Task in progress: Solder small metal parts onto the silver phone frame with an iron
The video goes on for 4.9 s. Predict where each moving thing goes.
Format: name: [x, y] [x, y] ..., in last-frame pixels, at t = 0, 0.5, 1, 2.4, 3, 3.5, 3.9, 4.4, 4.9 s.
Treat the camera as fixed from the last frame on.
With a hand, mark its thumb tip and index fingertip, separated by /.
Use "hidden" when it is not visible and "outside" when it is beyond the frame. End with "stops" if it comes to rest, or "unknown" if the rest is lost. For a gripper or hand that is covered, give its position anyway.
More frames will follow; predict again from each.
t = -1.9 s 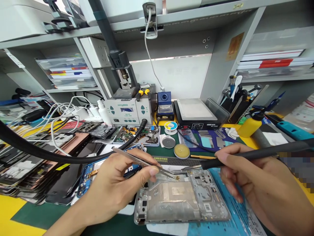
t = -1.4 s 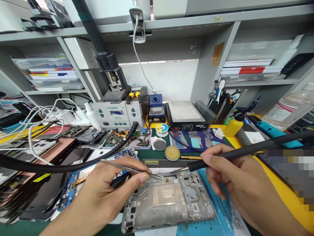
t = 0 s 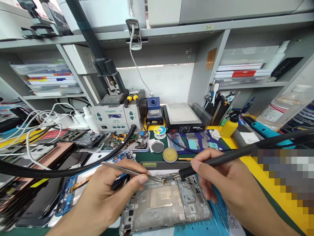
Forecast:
left hand: [141, 173]/[145, 188] [142, 173]/[148, 187] [142, 174]/[147, 188] [143, 175]/[148, 188] [144, 174]/[148, 186] [152, 181]/[149, 178] [142, 176]/[149, 184] [145, 173]/[151, 185] [142, 177]/[151, 183]

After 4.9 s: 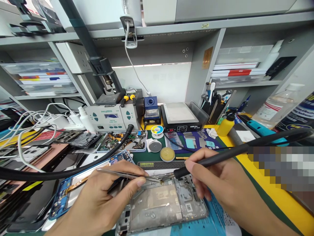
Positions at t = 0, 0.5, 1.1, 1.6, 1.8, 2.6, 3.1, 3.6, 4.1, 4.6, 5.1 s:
left hand: [139, 177]/[147, 183] [139, 176]/[147, 183] [140, 175]/[148, 187] [140, 176]/[146, 190] [140, 175]/[142, 193] [141, 174]/[145, 188] [140, 175]/[143, 192] [142, 175]/[144, 194] [140, 176]/[144, 191] [139, 175]/[145, 187] [139, 177]/[146, 188]

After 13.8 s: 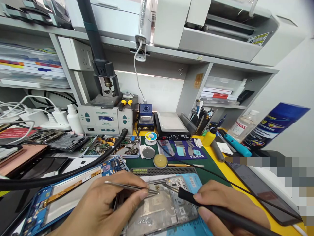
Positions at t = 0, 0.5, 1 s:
metal tweezers: [132, 187] [130, 208] [130, 208]
black-handled soldering iron: [207, 206] [204, 212] [201, 218]
left hand: [155, 197]/[150, 188] [137, 200]/[146, 190] [131, 206]/[141, 192]

